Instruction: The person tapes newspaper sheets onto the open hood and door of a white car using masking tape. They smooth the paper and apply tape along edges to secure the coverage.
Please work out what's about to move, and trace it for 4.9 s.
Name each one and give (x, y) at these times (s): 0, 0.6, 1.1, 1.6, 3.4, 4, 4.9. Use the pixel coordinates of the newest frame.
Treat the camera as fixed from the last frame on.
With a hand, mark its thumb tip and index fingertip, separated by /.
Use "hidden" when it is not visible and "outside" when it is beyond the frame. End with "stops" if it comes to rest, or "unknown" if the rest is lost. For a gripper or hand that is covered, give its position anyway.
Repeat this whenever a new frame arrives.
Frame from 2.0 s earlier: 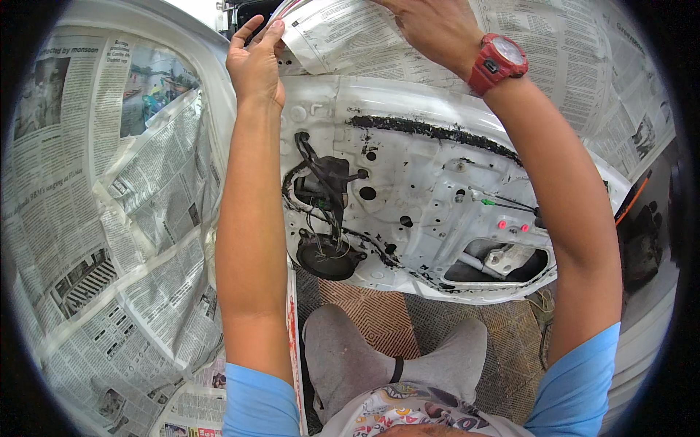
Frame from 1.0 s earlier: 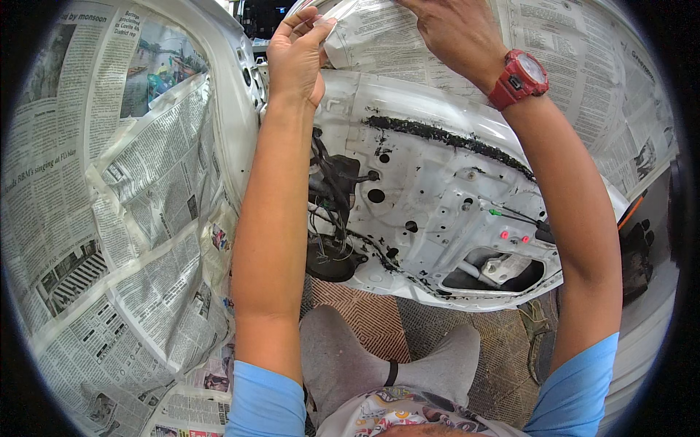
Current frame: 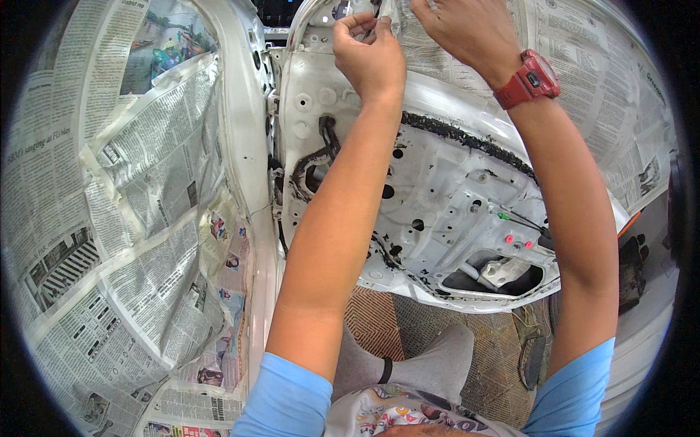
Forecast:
masking tape roll: hidden hidden hidden hidden (435, 263) (414, 335) hidden
newspaper sheet: (427, 46) (421, 50) (409, 48) (416, 60) (448, 72) stops
left hand: (385, 20)/(369, 19) (379, 18)/(363, 20) (361, 17)/(341, 19) (385, 43)/(370, 43) (425, 269)/(424, 255) (332, 237)/(333, 233) (365, 45)/(352, 40)
right hand: outside outside outside (393, 10)/outside (424, 287)/(436, 235) (403, 353)/(403, 344) (449, 27)/(452, 27)

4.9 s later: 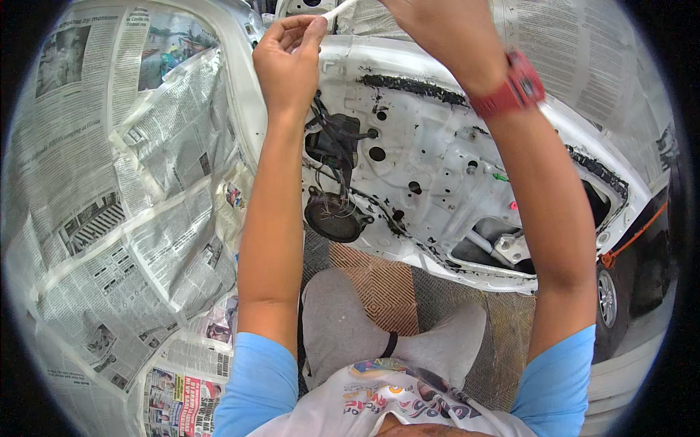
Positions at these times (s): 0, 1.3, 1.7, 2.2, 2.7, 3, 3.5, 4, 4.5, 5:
left hand: (328, 23)/(320, 21) (338, 33)/(322, 30) (340, 30)/(324, 29) (340, 20)/(322, 25) (343, 7)/(322, 2) (344, 7)/(319, 1) outside/(319, 2) outside outside outside

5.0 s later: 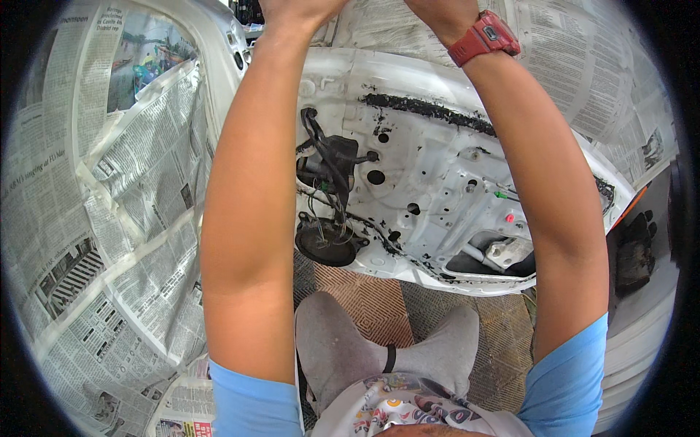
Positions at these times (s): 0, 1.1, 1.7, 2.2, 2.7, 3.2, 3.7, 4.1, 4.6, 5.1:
masking tape roll: hidden hidden hidden hidden hidden hidden (476, 260) (467, 298) (475, 307) (446, 283)
left hand: outside outside outside outside outside outside (330, 44)/(335, 37) (328, 50)/(325, 44) (336, 50)/(334, 40) (427, 271)/(431, 249)
right hand: outside outside outside outside outside outside (421, 270)/(428, 262) (426, 307)/(432, 303) (437, 314)/(442, 310) (441, 303)/(454, 261)

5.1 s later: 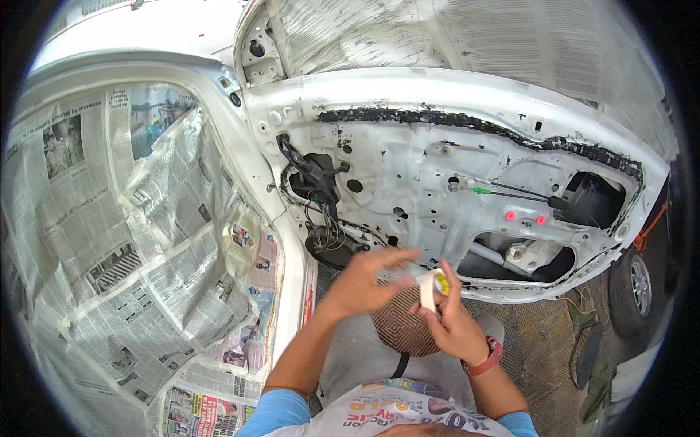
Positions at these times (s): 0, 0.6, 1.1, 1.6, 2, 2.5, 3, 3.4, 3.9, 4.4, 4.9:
masking tape roll: (434, 288) (403, 273) (334, 56) hidden hidden hidden hidden hidden hidden hidden hidden
left hand: (405, 275)/(410, 253) (354, 242)/(349, 238) (276, 114)/(275, 112) (289, 82)/(290, 72) (284, 81)/(281, 69) (294, 73)/(291, 67) (291, 68)/(291, 68) (291, 61)/(288, 67) (295, 58)/(287, 65) (301, 64)/(285, 66) (303, 64)/(286, 65)
right hand: (428, 309)/(444, 266) (396, 293)/(392, 282) (293, 111)/(301, 86) (277, 48)/(280, 43) (289, 59)/(288, 52) (298, 57)/(294, 51) (295, 58)/(289, 49) (296, 57)/(292, 48) (292, 52)/(289, 40) (293, 42)/(289, 29) (288, 34)/(291, 24)

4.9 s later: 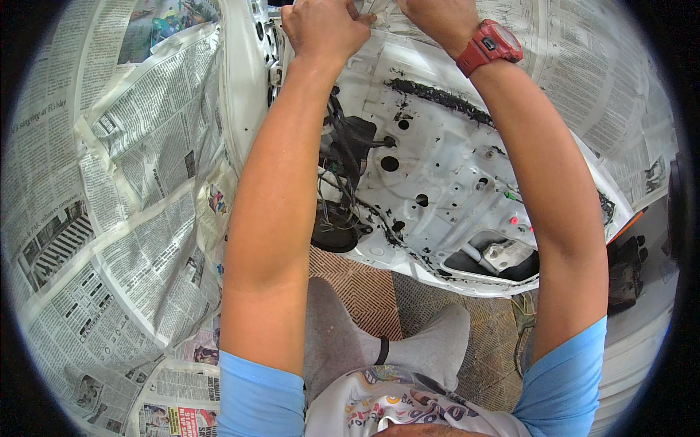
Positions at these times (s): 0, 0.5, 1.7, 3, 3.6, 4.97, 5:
masking tape roll: hidden hidden (544, 199) (630, 323) hidden (632, 191) (630, 189)
left hand: (371, 19)/(346, 13) (372, 23)/(346, 15) outside (604, 318)/(601, 313) unknown
right hand: outside outside (474, 202)/(494, 192) unknown

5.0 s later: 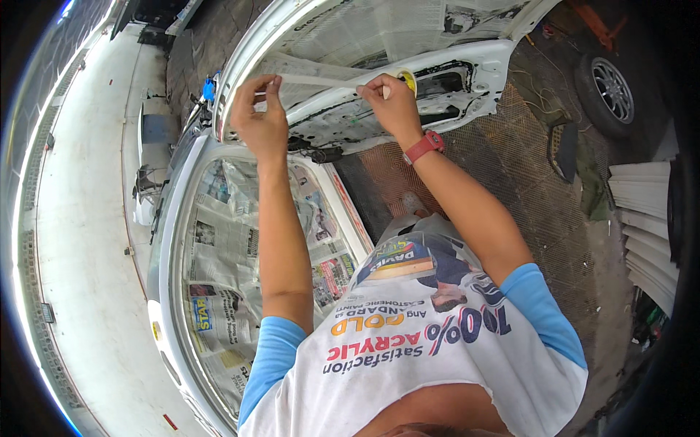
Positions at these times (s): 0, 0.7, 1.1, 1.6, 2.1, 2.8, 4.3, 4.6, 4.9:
masking tape roll: (404, 84) (391, 75) (392, 71) (394, 67) (412, 80) (432, 72) (508, 192) (547, 217) (544, 214)
masking tape strip: (319, 81) (311, 63) (311, 60) (310, 59) (338, 50) (352, 49) hidden hidden hidden
left hand: (277, 81)/(269, 78) (275, 56)/(252, 76) (269, 52)/(254, 84) (320, 58)/(334, 60) (328, 58)/(329, 48) (344, 60)/(345, 49) (368, 91)/(357, 95) (376, 71)/(364, 78) (376, 65)/(365, 74)
right hand: (358, 91)/(367, 92) (346, 73)/(357, 81) (345, 67)/(358, 75) (343, 56)/(359, 66) (370, 65)/(378, 67) (392, 58)/(402, 58) (506, 192)/(505, 192) (544, 211)/(543, 214) (542, 209)/(540, 212)

